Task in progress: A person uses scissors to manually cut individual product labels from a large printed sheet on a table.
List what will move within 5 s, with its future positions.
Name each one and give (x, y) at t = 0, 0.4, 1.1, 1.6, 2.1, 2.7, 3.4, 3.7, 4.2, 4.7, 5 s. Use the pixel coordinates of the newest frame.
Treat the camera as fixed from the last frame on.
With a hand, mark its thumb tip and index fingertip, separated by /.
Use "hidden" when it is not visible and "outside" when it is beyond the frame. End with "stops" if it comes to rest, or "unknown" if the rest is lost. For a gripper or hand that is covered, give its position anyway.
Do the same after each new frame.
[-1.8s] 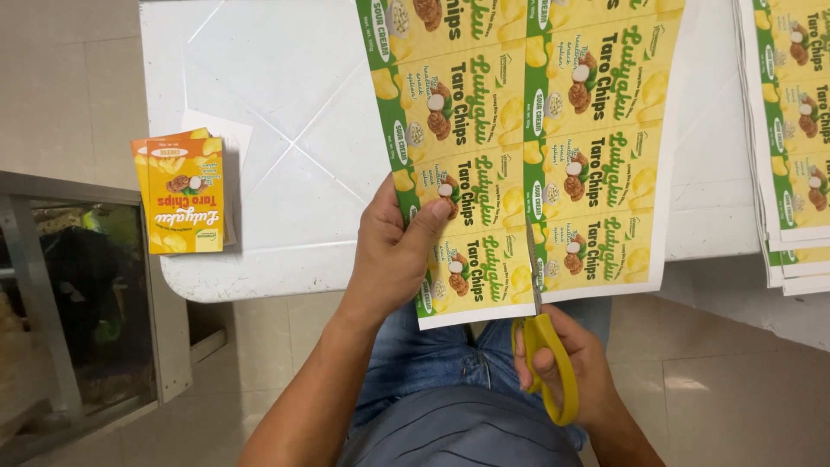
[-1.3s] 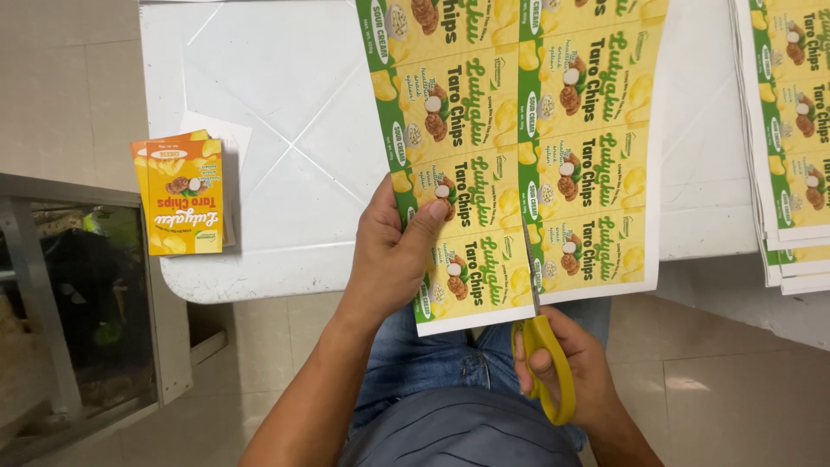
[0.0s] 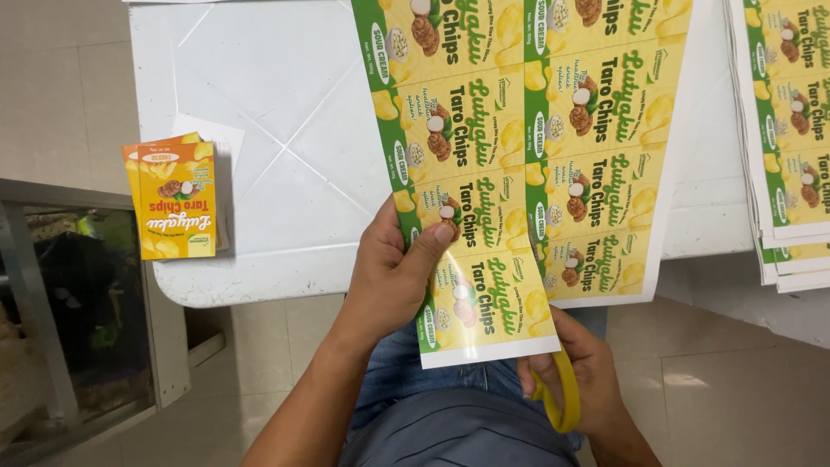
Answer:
yellow-handled scissors: (555, 370) (556, 371) (566, 364) (570, 342) (572, 342) (574, 352) (569, 340) stops
yellow-green taro chips label strip: (459, 175) (459, 174) (475, 188) (483, 199) (485, 202) (485, 213) (493, 233) (491, 234) (498, 261) stops
yellow-green label strip with white side margin: (603, 153) (598, 153) (607, 171) (617, 187) (617, 187) (615, 184) (624, 213) (621, 211) (631, 230) (625, 230) (623, 227)
left hand: (450, 227)/(449, 198) (451, 229)/(451, 199) (462, 241)/(464, 206) (468, 250)/(473, 212) (470, 256)/(475, 221) (477, 195)/(480, 166) (485, 219)/(492, 203) (484, 220)/(491, 206) (490, 239)/(500, 232) stops
right hand: (530, 354)/(515, 302) (530, 354)/(516, 303) (526, 378)/(531, 289) (556, 336)/(529, 291) (539, 326)/(528, 283) (570, 336)/(532, 287) (551, 337)/(534, 289) (544, 341)/(537, 288) (557, 330)/(530, 288) (580, 345)/(537, 282) (546, 344)/(535, 280)

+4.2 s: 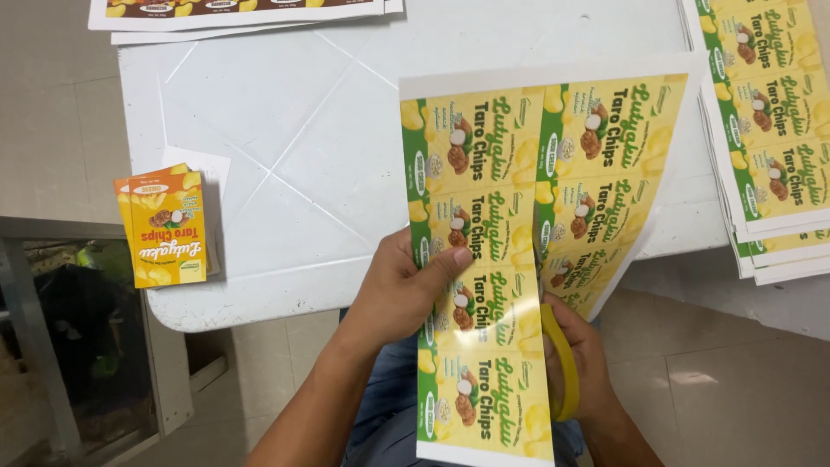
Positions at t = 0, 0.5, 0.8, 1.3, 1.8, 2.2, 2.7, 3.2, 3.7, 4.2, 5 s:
yellow-handled scissors: (556, 337) (556, 339) (555, 339) (560, 327) (558, 325) (561, 329) (561, 309) (559, 315) (558, 301) (555, 296) (554, 277)
yellow-green taro chips label strip: (476, 270) (477, 270) (477, 270) (485, 289) (486, 292) (489, 291) (491, 309) (490, 308) (489, 321) stops
yellow-green label strip with white side margin: (599, 233) (596, 233) (594, 230) (603, 239) (605, 242) (607, 242) (615, 249) (609, 249) (608, 249) (599, 244) (598, 240)
left hand: (466, 250)/(477, 242) (466, 254)/(476, 248) (467, 254)/(478, 246) (475, 269)/(488, 258) (476, 276)/(489, 267) (480, 269)/(486, 241) (474, 258)/(481, 260) (473, 256)/(481, 251) (469, 266)/(475, 272) (466, 264)/(475, 261) (465, 265)/(467, 278)
right hand: (539, 335)/(513, 294) (561, 348)/(520, 289) (530, 349)/(518, 287) (544, 328)/(516, 289) (534, 333)/(520, 283) (523, 343)/(523, 278) (547, 322)/(521, 287) (526, 333)/(526, 271) (545, 312)/(518, 278) (519, 324)/(520, 261) (543, 281)/(521, 247)

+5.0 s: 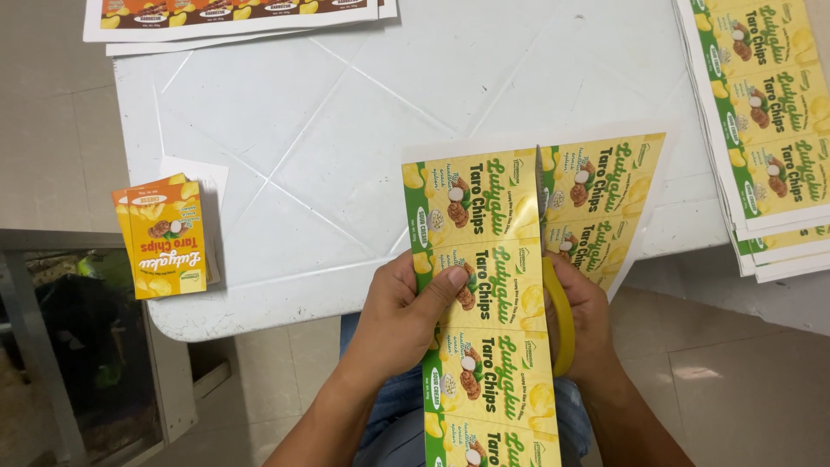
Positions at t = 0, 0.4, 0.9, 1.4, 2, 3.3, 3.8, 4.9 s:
yellow-handled scissors: (552, 279) (547, 270) (532, 236) (542, 176) (589, 159) (722, 318) (771, 370) (764, 375)
yellow-green taro chips label strip: (484, 324) (478, 324) (469, 307) (437, 277) (402, 295) (615, 300) (558, 202) (799, 86)
yellow-green label strip with white side margin: (593, 244) (586, 241) (581, 227) (582, 271) (582, 271) (582, 271) (676, 278) outside
left hand: (462, 269)/(465, 282) (458, 267)/(462, 280) (447, 250)/(450, 264) (410, 224)/(418, 228) (372, 243)/(372, 242) (539, 335)/(513, 299) (530, 284)/(507, 223) (789, 120)/(733, 103)
right hand: (541, 284)/(518, 249) (536, 281)/(513, 251) (519, 249)/(492, 228) (552, 152)/(503, 167) (633, 136)/(543, 147) (729, 344)/(692, 299) (780, 423)/(720, 334) (759, 408)/(723, 350)

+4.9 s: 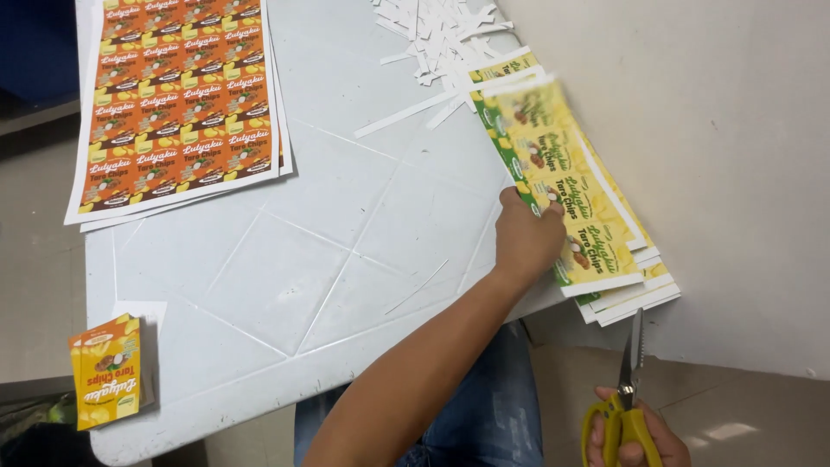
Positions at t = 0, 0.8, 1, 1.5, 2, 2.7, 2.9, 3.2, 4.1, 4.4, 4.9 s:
yellow-handled scissors: (626, 409) (617, 393) (609, 379) (593, 361) (589, 387) (566, 346) (595, 323) (598, 313) (453, 353) (403, 348) (399, 264)
yellow-green taro chips label strip: (555, 182) (566, 186) (558, 183) (545, 181) (459, 208) (274, 311) (277, 309) (274, 310) (278, 300) (240, 279) (253, 307)
yellow-green label strip with white side margin: (604, 188) (597, 178) (573, 180) (573, 180) (573, 180) (573, 180) (536, 178) (502, 186) (234, 223) stops
left hand: (552, 206)/(527, 196) (521, 205)/(513, 202) (518, 215)/(511, 204) (533, 214)/(500, 198) (410, 244)/(407, 235) (256, 351)/(255, 333) (252, 350)/(252, 336) (249, 349)/(251, 336) (258, 341)/(252, 336) (232, 333)/(231, 317) (227, 341)/(251, 325)
right hand: (621, 441)/(600, 392) (617, 423)/(594, 381) (608, 409)/(587, 367) (592, 385)/(575, 351) (579, 411)/(565, 370) (561, 366)/(573, 334) (576, 350)/(595, 311) (579, 337)/(587, 312) (446, 396)/(451, 337) (388, 389)/(400, 337) (376, 304)/(386, 268)

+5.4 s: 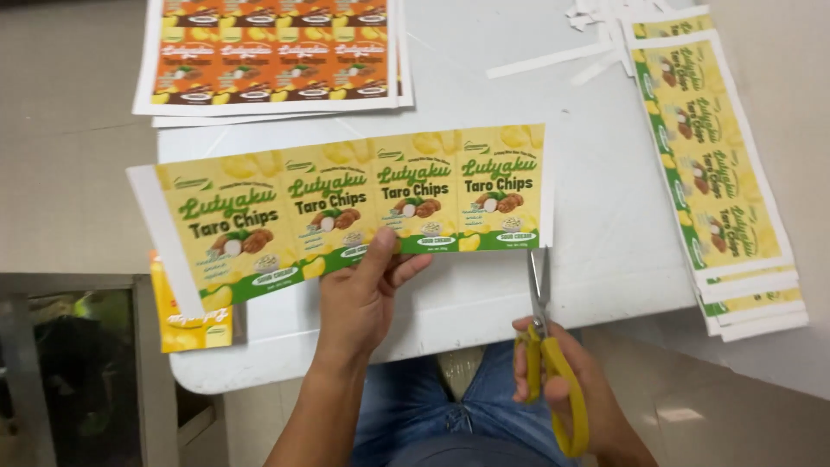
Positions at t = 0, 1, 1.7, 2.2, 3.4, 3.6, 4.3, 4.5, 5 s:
yellow-handled scissors: (545, 344) (553, 325) (554, 325) (551, 325) (543, 325) (542, 324) (545, 327) stops
yellow-green taro chips label strip: (363, 205) (365, 230) (365, 232) (363, 233) (364, 237) (363, 238) (363, 244) (367, 255) (366, 254)
left hand: (389, 234)/(388, 256) (395, 261)/(401, 282) (395, 265)/(402, 283) (395, 266)/(400, 285) (392, 270)/(401, 284) (393, 268)/(399, 287) (393, 276)/(401, 288) (396, 284)/(403, 297) (395, 284)/(400, 299)
right hand: (562, 388)/(513, 327) (570, 369)/(518, 305) (568, 371)/(518, 303) (566, 369)/(516, 304) (540, 361)/(514, 310) (537, 359)/(513, 310) (548, 364)/(513, 312) (554, 363)/(513, 310) (545, 358)/(514, 308)

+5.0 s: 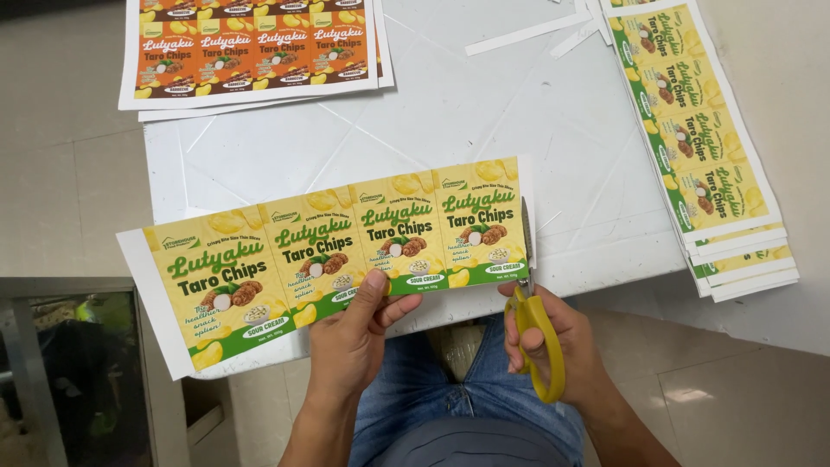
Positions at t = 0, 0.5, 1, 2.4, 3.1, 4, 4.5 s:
yellow-handled scissors: (530, 302) (529, 300) (536, 297) (535, 283) (542, 232) (490, 319) (488, 313)
yellow-green taro chips label strip: (348, 252) (347, 253) (352, 269) (350, 277) (336, 257) (371, 224) (372, 231)
left hand: (379, 279)/(386, 293) (381, 281)/(388, 291) (383, 294)/(388, 299) (378, 296)/(377, 279) (369, 279)/(375, 288) (404, 246)/(425, 260) (405, 250)/(427, 267)
right hand: (527, 338)/(498, 291) (520, 337)/(497, 293) (515, 322)/(504, 312) (514, 310)/(497, 294) (588, 218)/(496, 241) (496, 352)/(456, 306) (496, 349)/(454, 300)

